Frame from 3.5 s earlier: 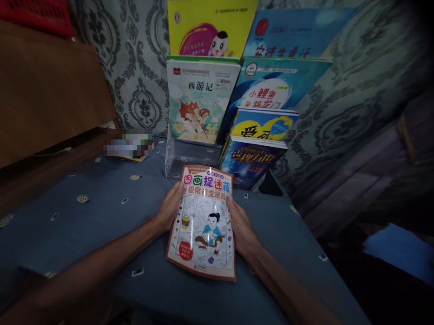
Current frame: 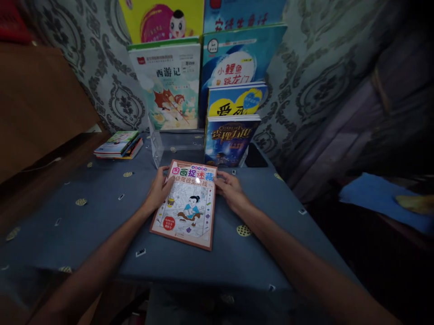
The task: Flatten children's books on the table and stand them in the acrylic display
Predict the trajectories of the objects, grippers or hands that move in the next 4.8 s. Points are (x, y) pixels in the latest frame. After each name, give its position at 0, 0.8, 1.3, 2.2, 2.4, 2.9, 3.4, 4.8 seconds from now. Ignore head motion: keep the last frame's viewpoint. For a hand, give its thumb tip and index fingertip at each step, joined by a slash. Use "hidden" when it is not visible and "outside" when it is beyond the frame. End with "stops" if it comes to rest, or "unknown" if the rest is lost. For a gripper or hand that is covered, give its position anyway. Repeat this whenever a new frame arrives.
left hand: (176, 177)/(171, 169) (201, 187)/(208, 181) (203, 244)/(219, 236) (205, 249)/(216, 243) (203, 252)/(216, 246) (202, 259)/(216, 253) (193, 236)/(203, 238) (167, 180)/(169, 176)
right hand: (209, 178)/(211, 174) (209, 181)/(212, 181) (210, 181)/(208, 179) (208, 189)/(204, 184) (207, 186)/(203, 181) (207, 193)/(203, 183) (209, 235)/(206, 207) (206, 232)/(204, 201)

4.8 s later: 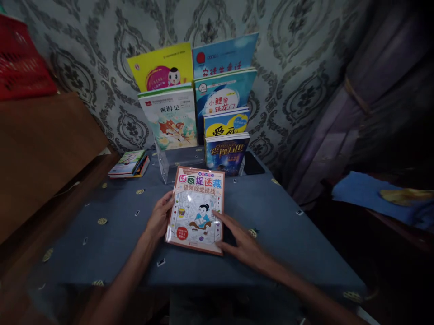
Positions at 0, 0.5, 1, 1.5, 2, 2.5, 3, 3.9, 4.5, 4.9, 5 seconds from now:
red-bordered hidden-picture book: (197, 209) (193, 197) (191, 208) (197, 221) (197, 221) (198, 221) (198, 219) (198, 220) stops
left hand: (179, 197)/(179, 192) (168, 198)/(168, 193) (175, 209)/(172, 206) (176, 219)/(183, 216) (181, 200)/(183, 201) (204, 200)/(212, 200) (206, 209)/(214, 212) (193, 243)/(207, 241) (174, 199)/(186, 193) stops
right hand: (216, 239)/(211, 212) (217, 205)/(212, 205) (220, 204)/(205, 209) (228, 217)/(221, 226) (223, 210)/(214, 210) (222, 210)/(214, 211) (224, 207)/(215, 209) (222, 209)/(214, 209) (176, 230)/(165, 226) (177, 268)/(161, 261) (179, 270)/(163, 261)

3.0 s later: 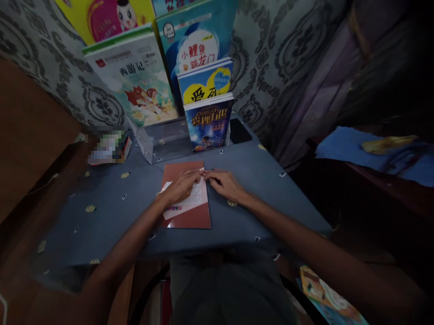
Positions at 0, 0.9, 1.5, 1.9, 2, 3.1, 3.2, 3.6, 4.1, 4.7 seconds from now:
red-bordered hidden-picture book: (185, 194) (184, 196) (184, 195) (182, 196) (182, 197) (182, 196) (181, 196) (185, 195) (191, 185) (170, 161)
left hand: (192, 184)/(200, 186) (179, 217)/(193, 213) (160, 179)/(172, 171) (162, 179)/(172, 171) (162, 179)/(172, 171) (158, 197)/(175, 195) (161, 197)/(178, 197) (163, 203)/(175, 194) (163, 186)/(172, 186) (148, 165)/(155, 161)
right hand: (210, 180)/(201, 182) (208, 182)/(200, 182) (164, 208)/(153, 205) (166, 241)/(151, 237) (168, 242)/(152, 237) (206, 227)/(196, 207) (206, 224)/(197, 208) (210, 220)/(200, 205) (211, 199)/(205, 189) (183, 151)/(180, 149)

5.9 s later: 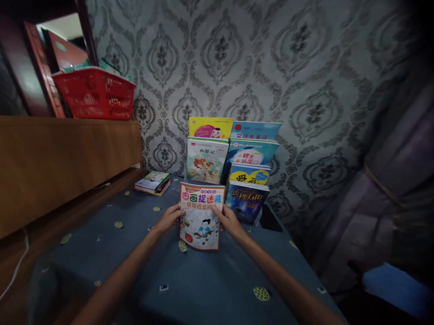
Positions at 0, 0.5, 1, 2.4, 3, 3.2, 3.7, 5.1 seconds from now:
red-bordered hidden-picture book: (201, 218) (187, 215) (179, 205) (183, 98) (199, 109) (197, 112) (198, 123) (216, 134)
left hand: (186, 215)/(187, 210) (174, 211)/(174, 206) (169, 203)/(167, 199) (174, 111)/(172, 107) (189, 117)/(187, 114) (188, 122)/(186, 120) (191, 132)/(187, 133) unknown
right hand: (210, 207)/(207, 207) (223, 164)/(222, 156) (221, 147)/(220, 139) (222, 148)/(218, 141) (222, 149)/(221, 141) (222, 149)/(224, 135) (232, 149)/(227, 136) (237, 136)/(231, 130)

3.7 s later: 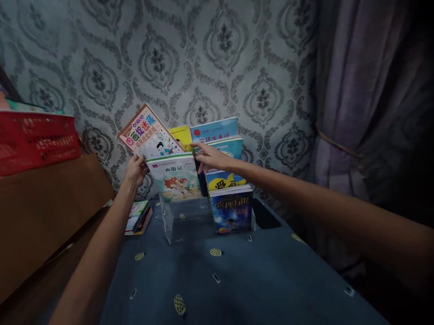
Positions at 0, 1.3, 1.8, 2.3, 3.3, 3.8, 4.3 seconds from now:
red-bordered hidden-picture book: (152, 142) (173, 149) (170, 147) (161, 144) (175, 136) (174, 144) (167, 145)
right hand: (196, 160)/(187, 147) (196, 144)/(188, 140) (190, 138)/(186, 135) (180, 144)/(185, 145) (186, 130)/(184, 134) (186, 143)/(193, 146) (185, 144)/(192, 146)

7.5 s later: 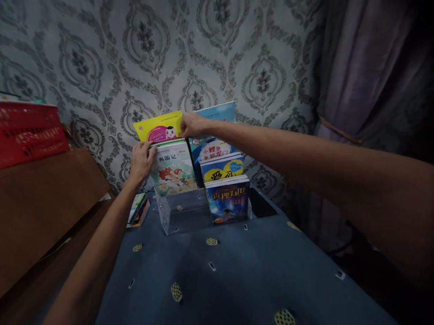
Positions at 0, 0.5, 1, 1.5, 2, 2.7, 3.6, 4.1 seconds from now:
green and white Journey to the West book: (172, 168) (173, 168) (171, 168) (170, 170) (169, 170) (170, 171) (166, 173) (164, 174)
left hand: (155, 146)/(157, 143) (154, 146)/(156, 144) (156, 151)/(154, 144) (158, 156)/(150, 150) (157, 159)/(155, 153) (157, 160)/(155, 159) (158, 166)/(154, 158) (148, 156)/(151, 166)

